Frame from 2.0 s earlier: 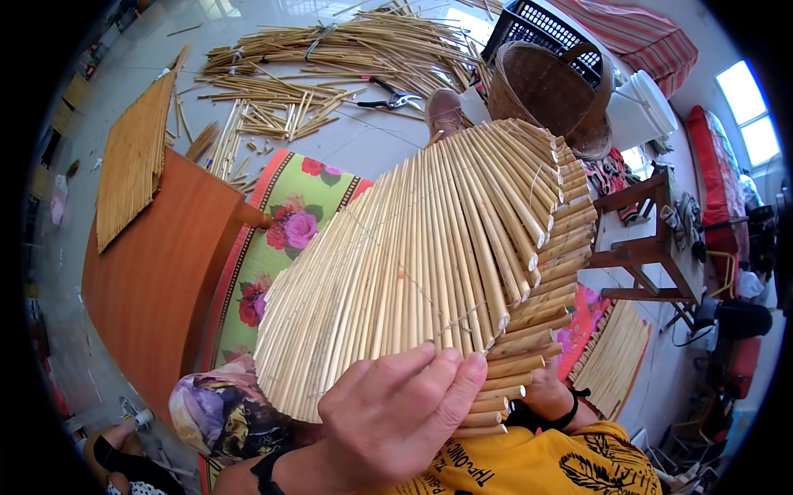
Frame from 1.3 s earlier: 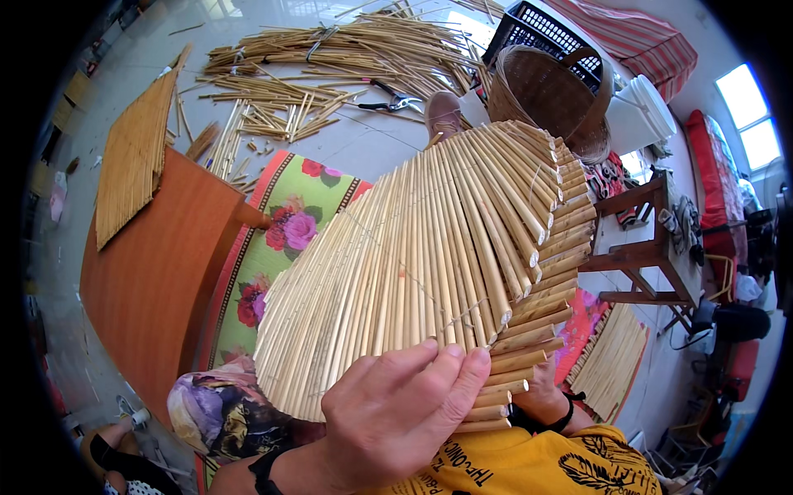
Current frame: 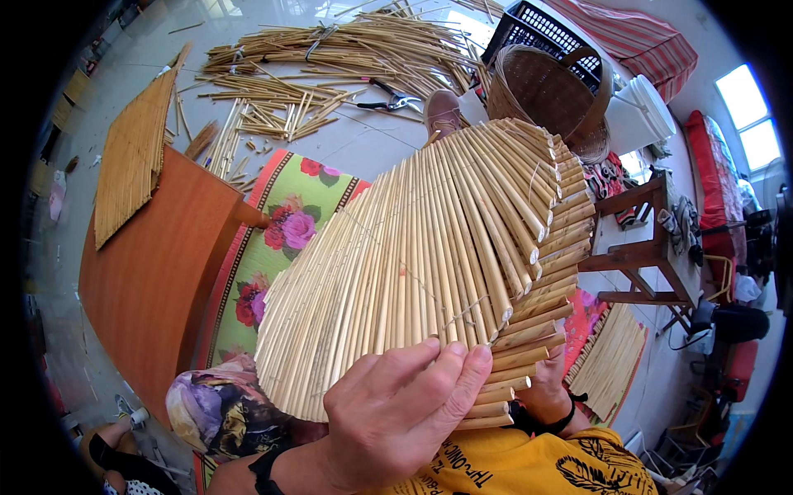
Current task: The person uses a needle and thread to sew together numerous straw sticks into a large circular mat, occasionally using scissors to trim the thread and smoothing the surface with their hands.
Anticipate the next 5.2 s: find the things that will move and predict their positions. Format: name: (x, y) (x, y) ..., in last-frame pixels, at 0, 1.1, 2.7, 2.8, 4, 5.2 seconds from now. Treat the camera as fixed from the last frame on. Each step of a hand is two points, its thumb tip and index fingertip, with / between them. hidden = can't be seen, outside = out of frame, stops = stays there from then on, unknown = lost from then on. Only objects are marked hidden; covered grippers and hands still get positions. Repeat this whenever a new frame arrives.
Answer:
large sewn straw mat: (428, 264) (425, 260) (384, 322) (382, 323) (372, 311) (404, 307)
left hand: (447, 394)/(482, 355) (438, 389)/(476, 346) (409, 415)/(420, 381) (407, 415)/(418, 381) (411, 411)/(440, 389) (410, 410)/(440, 390)
right hand: (511, 356)/(505, 341) (503, 338)/(501, 297) (437, 360)/(441, 347) (437, 358)/(438, 345) (376, 298)/(386, 312) (367, 67)/(379, 60)

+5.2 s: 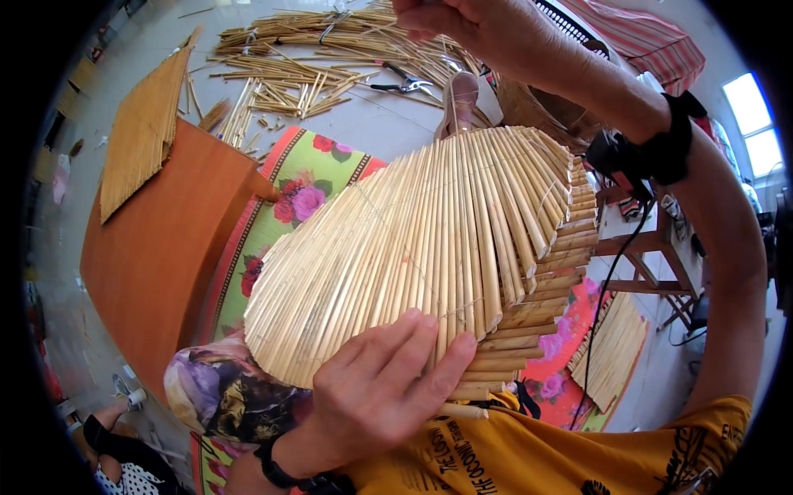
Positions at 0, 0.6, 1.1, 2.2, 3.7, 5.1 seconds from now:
large sewn straw mat: (424, 254) (422, 254) (412, 249) (412, 249) (352, 123) (286, 240)
needle with white thread: hidden hidden (474, 288) (485, 269) hidden hidden
left hand: (427, 368)/(462, 341) (427, 365)/(449, 339) (435, 358)/(446, 342) (433, 360)/(446, 341) (344, 157)/(340, 97) (278, 213)/(260, 181)
right hand: (398, 22)/(409, 17) (416, 142)/(426, 129) (503, 302)/(497, 285) (505, 314)/(494, 294) (403, 67)/(402, 86) (367, 112)/(353, 136)

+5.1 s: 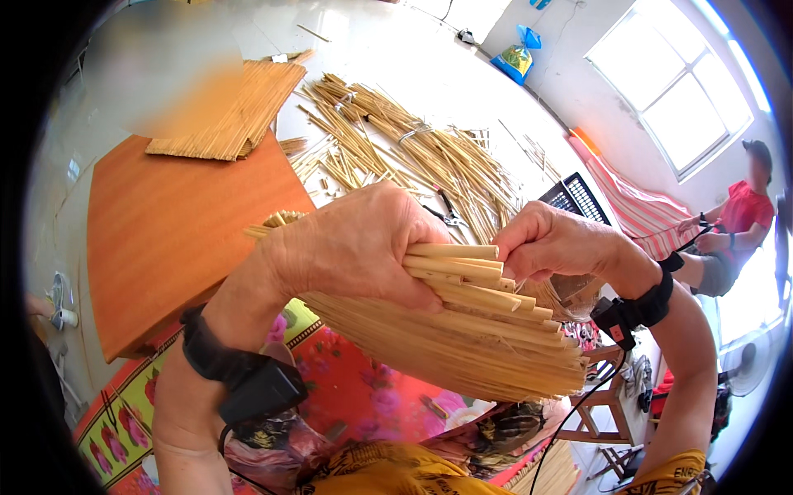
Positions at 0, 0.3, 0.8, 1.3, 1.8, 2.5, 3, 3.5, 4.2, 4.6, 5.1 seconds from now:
large sewn straw mat: (428, 324) (434, 317) (437, 319) (458, 367) (431, 378) (429, 367) (429, 366) (424, 335) stops
needle with white thread: hidden hidden hidden hidden (463, 379) (447, 389) (442, 393) hidden hidden hidden hidden
left hand: (431, 305)/(426, 279) (434, 296)/(432, 274) (437, 301)/(450, 275) (413, 362)/(455, 350) (380, 417)/(419, 397) (371, 415)/(416, 395) (380, 409)/(418, 393) (404, 337)/(436, 305) (415, 320)/(427, 293) stops
right hand: (500, 275)/(481, 281) (502, 273)/(488, 276) (517, 284)/(486, 286) (511, 349)/(496, 342) (493, 390)/(478, 380) (479, 407)/(461, 393) (479, 406)/(459, 389) (487, 313)/(470, 314) (490, 302)/(476, 301) stops

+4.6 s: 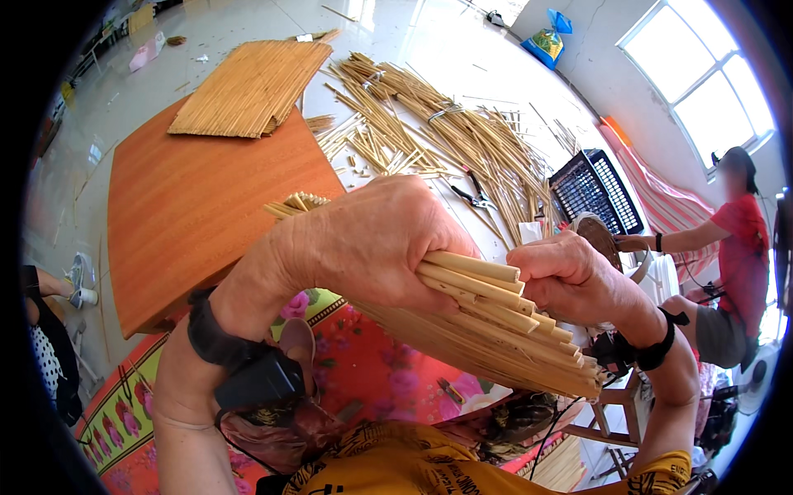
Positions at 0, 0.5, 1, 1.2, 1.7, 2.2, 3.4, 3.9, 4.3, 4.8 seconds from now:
large sewn straw mat: (449, 324) (450, 322) (454, 319) (458, 323) (462, 321) (503, 290) (508, 355) stops
left hand: (442, 309)/(462, 282) (441, 306)/(461, 278) (438, 307)/(460, 280) (436, 311)/(461, 287) (437, 295)/(451, 270) (504, 300)/(506, 274) (475, 420)/(498, 401) (474, 418)/(498, 398) (462, 423)/(498, 397) (473, 411)/(495, 391)
right hand: (512, 295)/(506, 294) (515, 290)/(505, 289) (515, 290)/(505, 290) (512, 289)/(505, 288) (531, 277)/(494, 241) (577, 384)/(572, 370) (484, 437)/(476, 420) (484, 430)/(476, 418) (475, 437)/(471, 422) (475, 437)/(470, 430)

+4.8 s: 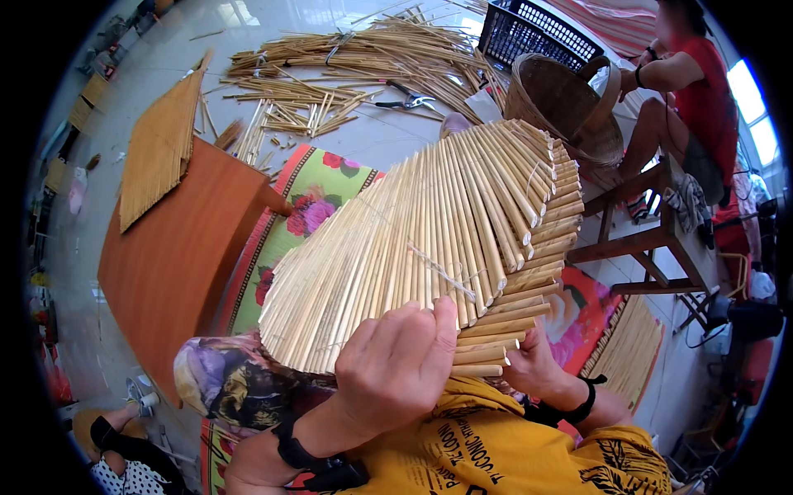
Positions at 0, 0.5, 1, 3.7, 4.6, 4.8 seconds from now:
large sewn straw mat: (429, 244) (429, 236) (440, 229) (433, 230) (439, 220) (435, 220)
left hand: (426, 329)/(437, 297) (408, 317)/(430, 277) (419, 324)/(432, 275) (466, 375)/(474, 318) (448, 337)/(476, 291) (450, 334)/(470, 290)
right hand: (473, 352)/(461, 347) (515, 320)/(520, 312) (578, 273)/(571, 273) (584, 243)/(574, 244) (515, 273)/(519, 256) (526, 284)/(529, 268)

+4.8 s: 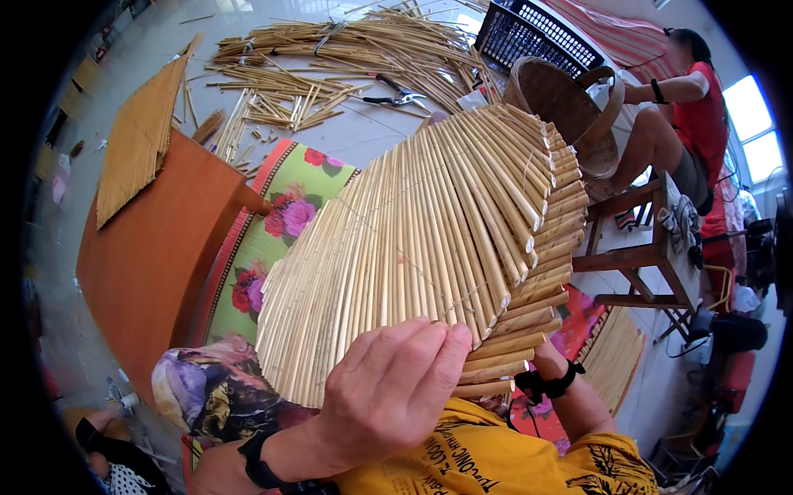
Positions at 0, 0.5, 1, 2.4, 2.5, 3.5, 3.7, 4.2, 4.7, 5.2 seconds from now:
large sewn straw mat: (421, 247) (412, 248) (410, 249) (428, 181) (402, 150) (381, 128) (390, 128) (392, 128) (393, 140) (391, 141)
needle with white thread: hidden hidden hidden (485, 295) (458, 292) (339, 210) (344, 206) (342, 208) (350, 227) (349, 229)
left hand: (434, 369)/(457, 329) (439, 364)/(461, 339) (449, 366)/(463, 340) (355, 302)/(355, 240) (324, 276)/(309, 211) (272, 230)/(239, 203) (288, 231)/(255, 200) (293, 229)/(265, 199) (299, 248)/(280, 217) (296, 251)/(275, 217)
right hand: (510, 301)/(514, 285) (521, 309)/(524, 295) (522, 307)/(524, 295) (496, 302)/(498, 298) (462, 291)/(470, 288) (367, 247)/(361, 225) (373, 243)/(363, 214) (374, 248)/(363, 221) (376, 267)/(367, 244) (377, 265)/(367, 245)

